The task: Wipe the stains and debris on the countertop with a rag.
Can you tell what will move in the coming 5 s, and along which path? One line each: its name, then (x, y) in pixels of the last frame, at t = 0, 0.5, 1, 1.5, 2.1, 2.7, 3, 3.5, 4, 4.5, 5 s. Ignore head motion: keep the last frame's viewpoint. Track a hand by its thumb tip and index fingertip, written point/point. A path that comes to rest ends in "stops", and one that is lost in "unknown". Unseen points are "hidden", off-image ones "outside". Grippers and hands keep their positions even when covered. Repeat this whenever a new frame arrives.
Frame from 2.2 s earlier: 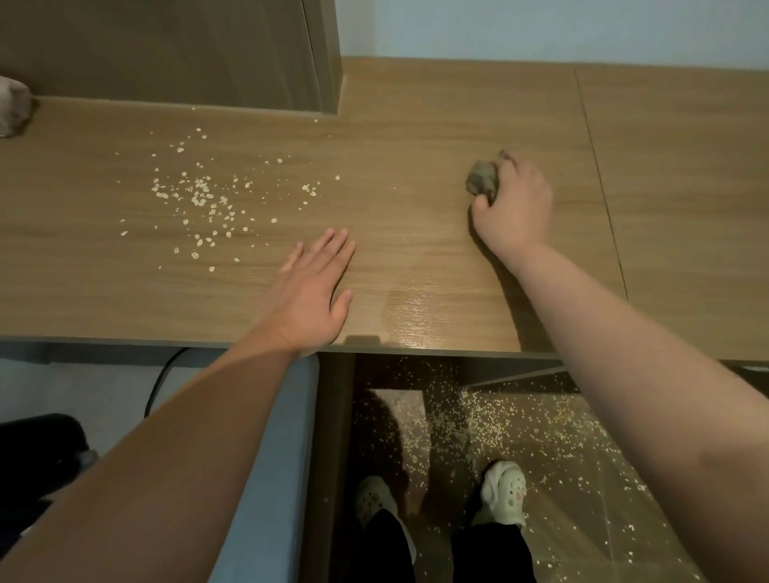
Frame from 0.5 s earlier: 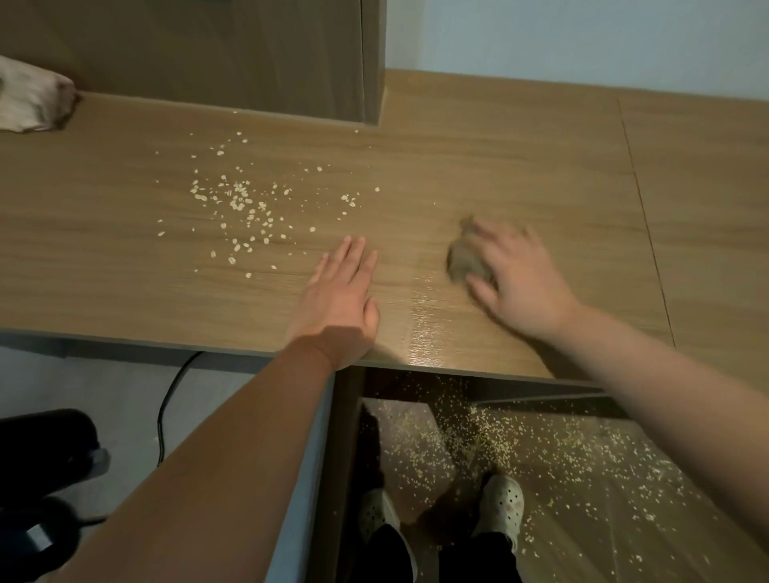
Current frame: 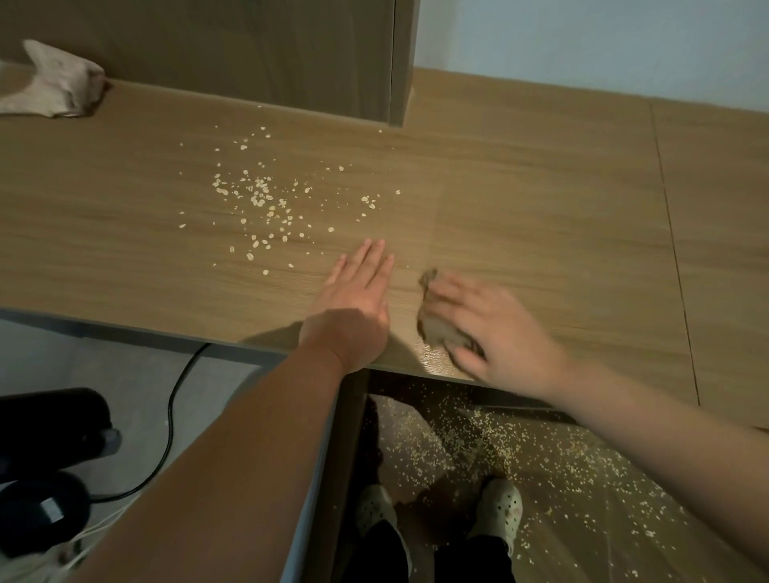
gray rag: (440, 317) (435, 309) (463, 261) (449, 229) (428, 247) (437, 169) (373, 189) (318, 178) (307, 141) (392, 152) (354, 186)
left hand: (384, 288)/(389, 238) (383, 290)/(390, 239) (389, 291)/(391, 240) (388, 290)/(389, 242) (293, 281)/(285, 232) (168, 259)/(117, 231) (170, 257)/(125, 228) (167, 257)/(125, 226) stops
right hand: (444, 338)/(424, 302) (440, 331)/(425, 298) (459, 281)/(471, 246) (451, 255)/(454, 218) (434, 268)/(436, 229) (432, 183)/(456, 163) (380, 212)/(377, 176) (327, 195)/(318, 157) (312, 154)/(314, 124) (388, 165)/(393, 137) (360, 204)/(367, 167)

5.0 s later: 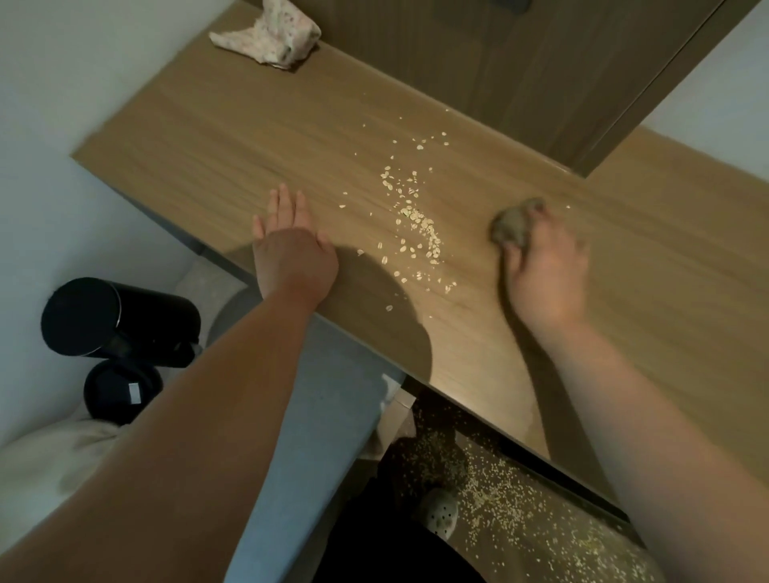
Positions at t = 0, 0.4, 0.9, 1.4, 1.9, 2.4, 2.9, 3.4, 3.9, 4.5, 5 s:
gray rag: (514, 225) (467, 252) (508, 206) (617, 281) (553, 233) (503, 193) (420, 124) (398, 102) (372, 186) (375, 160) (358, 160)
oat flakes: (416, 224) (418, 224) (414, 223) (414, 223) (414, 223) (414, 223) (414, 223) (414, 223) (410, 245) (416, 270) (416, 270)
right hand: (514, 245)/(535, 210) (468, 275)/(476, 229) (508, 225)/(522, 193) (606, 307)/(640, 273) (546, 254)/(574, 220) (498, 216)/(515, 175) (427, 144)/(424, 105) (400, 111)/(390, 71) (395, 202)/(351, 174) (380, 166)/(372, 159) (367, 168)/(352, 128)

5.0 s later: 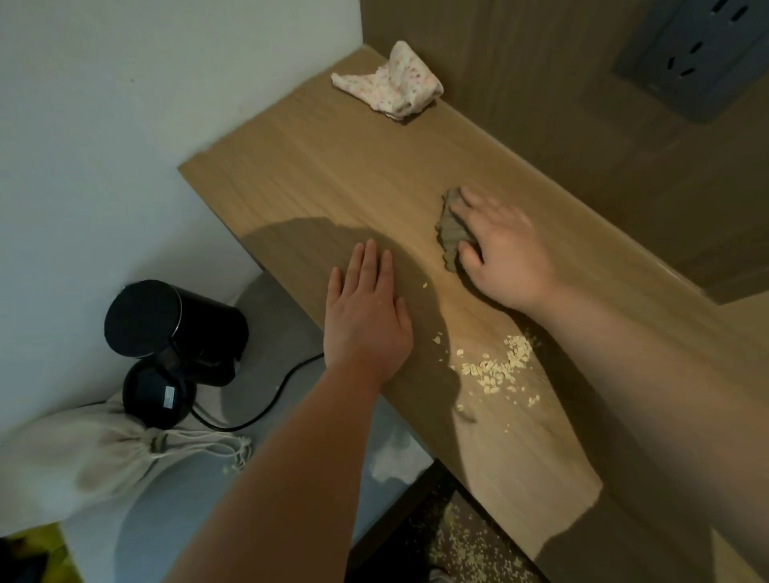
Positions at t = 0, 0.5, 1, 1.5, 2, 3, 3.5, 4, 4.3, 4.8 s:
gray rag: (454, 228) (411, 226) (358, 243) (317, 174) (308, 171) (316, 261) (367, 316) (395, 275) (402, 251) (431, 297)
left hand: (398, 288)/(380, 238) (388, 295)/(371, 238) (306, 226)/(281, 188) (289, 192)/(257, 159) (283, 191)/(257, 159) (260, 189)/(238, 163) (282, 198)/(250, 171) (322, 233)/(294, 195) (321, 234)/(296, 195) (331, 239)/(306, 201)
right hand: (463, 240)/(455, 194) (420, 236)/(406, 198) (367, 253)/(359, 215) (326, 186)/(314, 149) (322, 179)/(301, 154) (332, 270)/(312, 240) (386, 317)/(340, 310) (420, 282)/(378, 258) (424, 262)/(389, 228) (450, 305)/(413, 279)

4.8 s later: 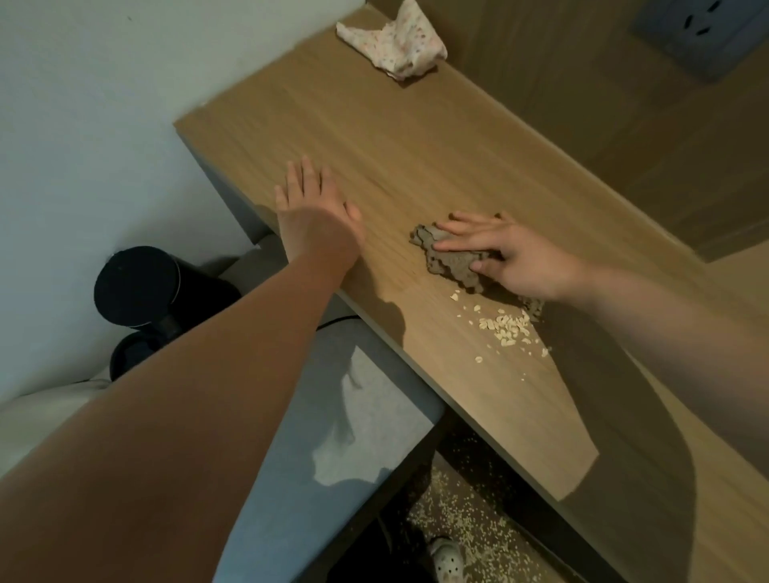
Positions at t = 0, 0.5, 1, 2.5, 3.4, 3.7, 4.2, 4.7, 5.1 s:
gray rag: (448, 256) (499, 380) (611, 280) (480, 333) (621, 243) (591, 332) (533, 292) (613, 353) (679, 348)
oat flakes: (508, 325) (526, 394) (587, 417) stops
left hand: (344, 200)/(317, 162) (427, 264)/(410, 221) (442, 278)/(429, 230) (416, 257)/(438, 222) (484, 311)/(480, 260) (479, 310)/(479, 259) (478, 312)/(475, 258) (514, 322)/(488, 261) (509, 317)/(490, 257)
right hand: (466, 265)/(432, 238) (518, 381)/(472, 371) (629, 283)/(602, 250) (488, 328)/(455, 320) (641, 238)/(608, 215) (606, 348)/(582, 309) (546, 303)/(518, 266) (625, 374)/(615, 327) (688, 365)/(709, 332)

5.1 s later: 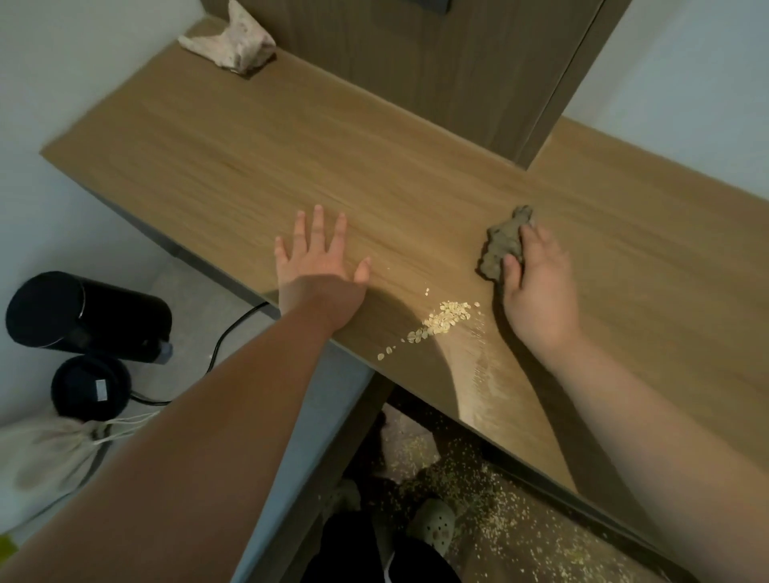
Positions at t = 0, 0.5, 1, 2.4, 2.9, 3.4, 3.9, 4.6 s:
gray rag: (505, 244) (411, 315) (532, 340) (540, 248) (380, 410) (457, 359) (583, 371) (469, 411)
oat flakes: (443, 319) (408, 344) hidden hidden hidden hidden hidden hidden
left hand: (363, 253)/(338, 206) (356, 253)/(341, 209) (354, 255)/(342, 209) (347, 259)/(343, 210) (369, 257)/(354, 218) (386, 278)/(378, 227) (421, 298)/(422, 251) (418, 300)/(421, 252)
right hand: (509, 255)/(526, 225) (428, 305)/(404, 292) (555, 319)/(529, 298) (532, 247)/(566, 227) (390, 422)/(360, 382) (471, 386)/(454, 345) (565, 389)/(582, 355) (470, 443)/(478, 380)

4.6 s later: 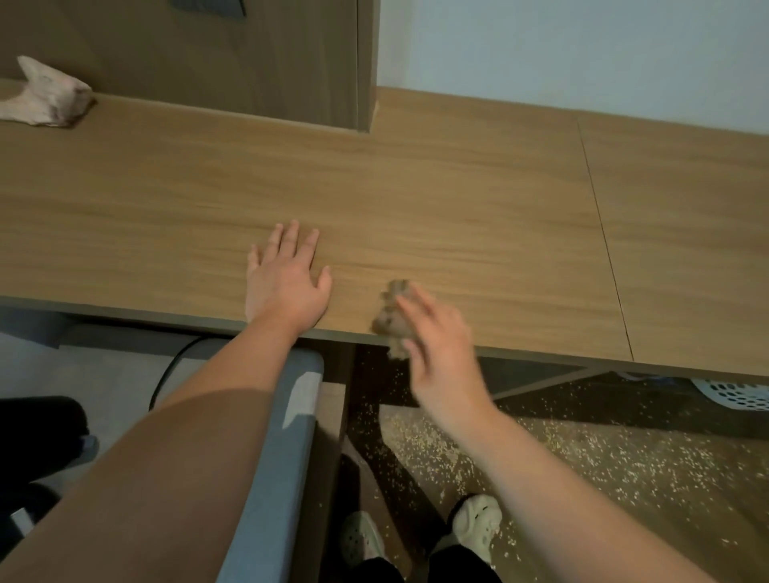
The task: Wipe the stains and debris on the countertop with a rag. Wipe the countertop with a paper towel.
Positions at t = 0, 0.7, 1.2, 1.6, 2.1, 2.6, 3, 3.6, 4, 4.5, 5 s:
gray rag: (395, 317) (388, 315) (548, 352) (414, 301) (449, 270) (417, 308) (312, 239) outside outside outside outside
white patterned paper towel: (47, 96) (47, 96) (47, 96) (47, 96) (47, 96) (47, 96) (47, 96) (47, 96) (43, 100) (105, 104) (195, 223)
left hand: (324, 262)/(311, 223) (321, 262)/(310, 224) (320, 262)/(310, 224) (320, 261)/(310, 224) (319, 262)/(309, 226) (325, 266)/(315, 223) (285, 229)/(300, 244) outside (41, 193)/(17, 153) (55, 97)/(50, 96) (123, 235)/(116, 209)
right hand: (406, 340)/(392, 291) (395, 348)/(375, 316) (535, 389)/(539, 359) (412, 324)/(407, 290) (447, 285)/(451, 248) (410, 322)/(419, 283) (309, 269)/(317, 225) outside (93, 119)/(88, 125) (84, 55)/(64, 42) (178, 218)/(188, 180)

